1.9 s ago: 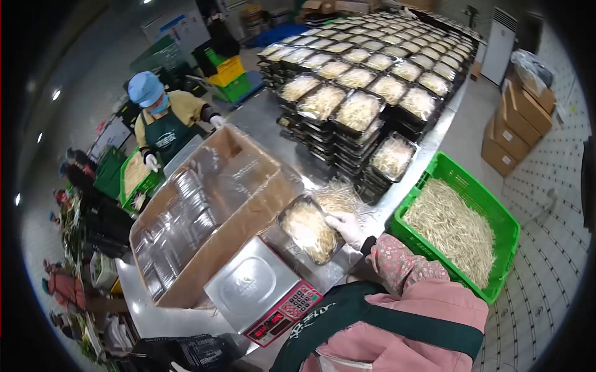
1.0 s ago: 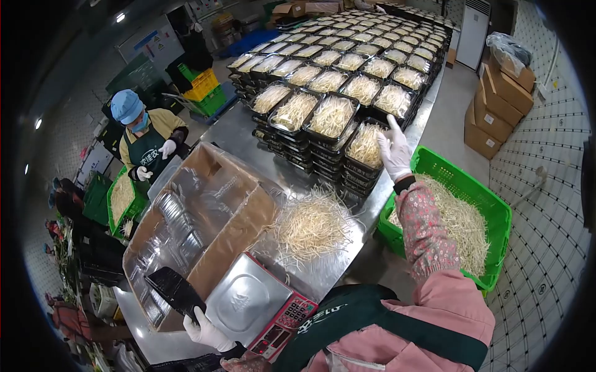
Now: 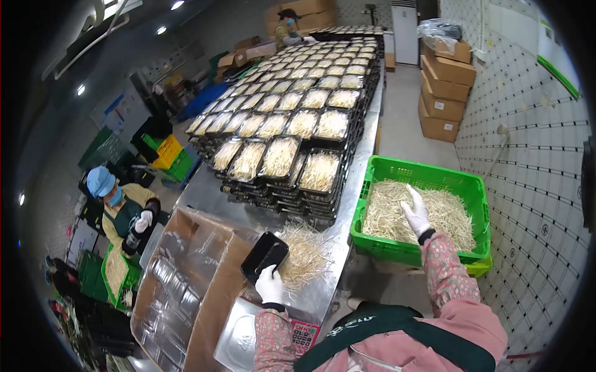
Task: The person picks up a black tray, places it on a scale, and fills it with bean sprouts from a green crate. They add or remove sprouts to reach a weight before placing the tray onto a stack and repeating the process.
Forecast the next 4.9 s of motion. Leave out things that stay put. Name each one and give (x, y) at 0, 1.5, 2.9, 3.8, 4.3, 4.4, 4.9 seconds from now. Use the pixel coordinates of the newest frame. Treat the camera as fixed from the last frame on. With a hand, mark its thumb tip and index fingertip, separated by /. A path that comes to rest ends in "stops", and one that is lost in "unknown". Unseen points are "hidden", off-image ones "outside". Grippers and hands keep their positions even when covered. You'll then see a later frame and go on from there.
handful of bean sprouts: hidden hidden hidden hidden (441, 214) (442, 210) (404, 206)
left hand: (276, 271)/(274, 266) (399, 233)/(399, 226) (433, 212)/(428, 202) (436, 223)/(428, 198) (436, 222)/(434, 207) (438, 213)/(435, 205) (397, 220)/(396, 204)
right hand: (402, 204)/(409, 187) (408, 222)/(406, 215) (439, 209)/(445, 201) (441, 215)/(442, 201) (448, 224)/(443, 208) (450, 219)/(446, 206) (410, 221)/(409, 196)

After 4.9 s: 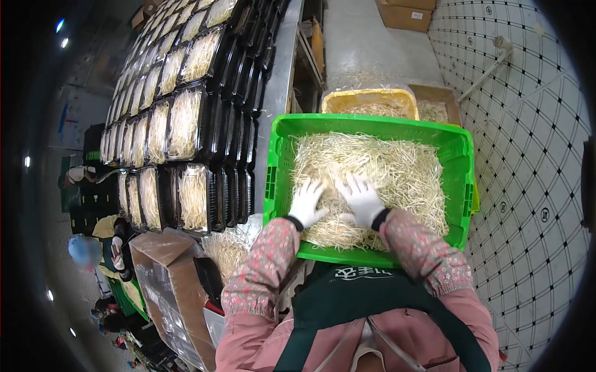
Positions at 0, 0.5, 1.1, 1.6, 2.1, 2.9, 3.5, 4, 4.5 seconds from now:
handful of bean sprouts: (335, 191) (336, 186) (334, 180) (332, 174) (346, 187) (353, 196) (345, 191) (357, 190) (332, 199)
left hand: (327, 210)/(326, 185) (330, 188)/(326, 169) (334, 195)/(330, 175) (331, 193)/(322, 172) (336, 200)/(333, 172) (321, 218)/(318, 207) (334, 212)/(327, 161) (335, 206)/(335, 194) (314, 209)/(299, 188)
right hand: (343, 217)/(340, 181) (343, 174)/(344, 154) (339, 193)/(338, 171) (335, 175)/(339, 153) (358, 198)/(354, 170) (383, 193)/(382, 179) (364, 214)/(356, 161) (381, 183)/(380, 178) (359, 191)/(348, 164)

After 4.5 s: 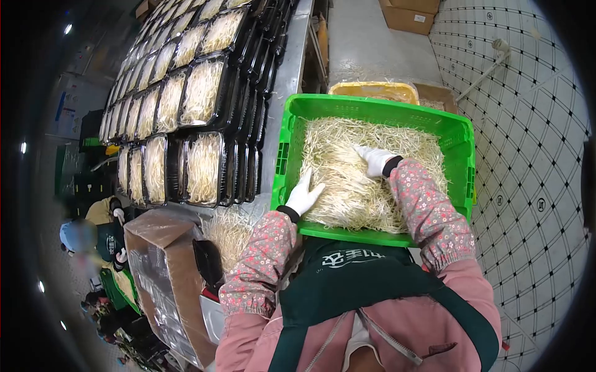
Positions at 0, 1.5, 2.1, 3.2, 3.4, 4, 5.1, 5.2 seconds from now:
black plastic tray: (208, 261) (208, 258) (199, 276) (210, 321) (210, 318) (208, 329) stops
handful of bean sprouts: (341, 179) (348, 182) (297, 203) (203, 334) (203, 329) (206, 332) (207, 338) (209, 337)
left hand: (324, 187)/(309, 167) (202, 281)/(206, 283) (185, 303)/(180, 301) (211, 330)/(197, 327) (210, 329)/(198, 326) (207, 343)/(195, 343) (212, 335)/(197, 337) (215, 333)/(200, 332)
right hand: (368, 171)/(357, 146) (355, 199)/(356, 165) (320, 215)/(307, 178) (216, 335)/(191, 324) (214, 317)/(197, 311) (185, 297)/(184, 292) (213, 333)/(202, 325) (216, 335)/(204, 328)

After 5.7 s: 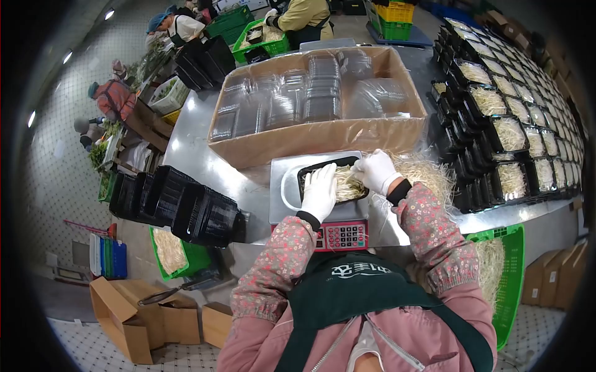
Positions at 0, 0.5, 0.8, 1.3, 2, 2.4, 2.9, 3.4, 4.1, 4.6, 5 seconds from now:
black plastic tray: (333, 181) (331, 183) (331, 183) (334, 180) (331, 182) (331, 182) (332, 185) (334, 186) (382, 214) (517, 176) (523, 175)
handful of bean sprouts: (345, 183) (330, 183) (330, 183) (345, 184) (330, 182) (330, 182) (332, 185) (334, 186) (382, 214) (517, 176) (523, 175)
clear plastic lid: hidden hidden hidden hidden (381, 96) (326, 178) (331, 183) (334, 184) (382, 213) (517, 175) (523, 175)
left hand: (336, 183)/(334, 165) (280, 165)/(278, 144) (314, 168)/(307, 152) (341, 186)/(333, 166) (261, 177)/(257, 167) (300, 197)/(292, 185) (304, 173)/(302, 170) (305, 183)/(301, 180) (346, 210)/(342, 202) (382, 188)/(386, 180) (329, 178)/(327, 168)
right hand: (358, 174)/(356, 172) (423, 184)/(422, 169) (382, 156)/(383, 136) (340, 165)/(339, 148) (398, 93)/(395, 89) (354, 172)/(350, 148) (353, 162)/(353, 160) (363, 162)/(367, 163) (403, 209)/(401, 193) (526, 186)/(529, 192) (527, 211)/(525, 207)

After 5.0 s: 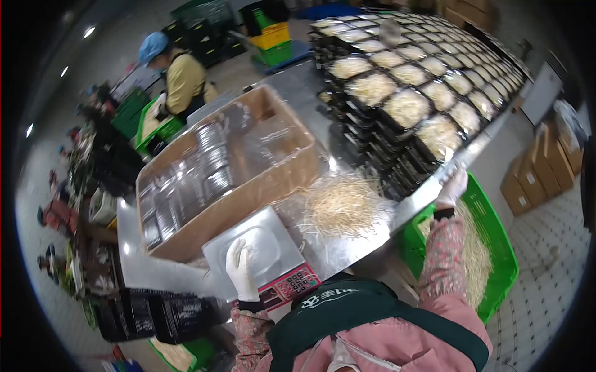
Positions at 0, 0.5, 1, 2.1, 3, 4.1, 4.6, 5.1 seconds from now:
black plastic tray: hidden hidden hidden hidden (169, 317) (232, 247) stops
cardboard box of clear lids: (223, 169) (221, 174) (224, 174) (214, 180) (211, 188) (210, 183) stops
left hand: (245, 250)/(240, 241) (192, 252)/(169, 240) (187, 236)/(177, 234) (181, 247)/(173, 249) (162, 304)/(152, 302) (242, 265)/(244, 255) (346, 247)/(333, 205) (332, 209)/(323, 202)
right hand: (461, 165)/(457, 163) (338, 150)/(345, 138) (308, 139)/(308, 139) (297, 140)/(298, 140) (285, 144)/(287, 143) (403, 191)/(415, 178) (357, 236)/(347, 196) (350, 202)/(340, 184)

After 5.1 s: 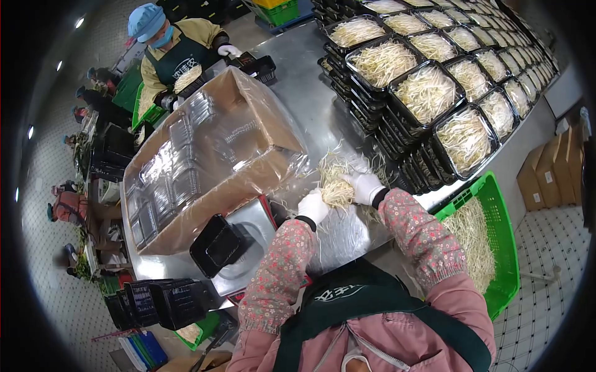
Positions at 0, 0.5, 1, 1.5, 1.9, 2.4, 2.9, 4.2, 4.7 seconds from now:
black plastic tray: (218, 246) (218, 246) (218, 246) (218, 246) (218, 246) (218, 246) (218, 243) (250, 239) (253, 239)
loose heap of bean sprouts: (337, 186) (329, 196) (337, 188) (332, 197) (332, 195) (323, 196) (337, 171) (268, 216) (270, 218)
left hand: (329, 202)/(320, 193) (321, 221)/(321, 200) (327, 207)/(325, 164) (317, 206)/(308, 193) (311, 220)/(297, 190) (321, 214)/(314, 205) (197, 272)/(181, 272) (231, 267)/(212, 253) (229, 265)/(220, 251)
right hand: (349, 196)/(340, 174) (339, 191)/(324, 160) (354, 206)/(344, 159) (356, 168)/(354, 161) (337, 173)/(335, 149) (323, 222)/(317, 179) (327, 198)/(327, 179) (238, 269)/(221, 252) (242, 270)/(225, 250)

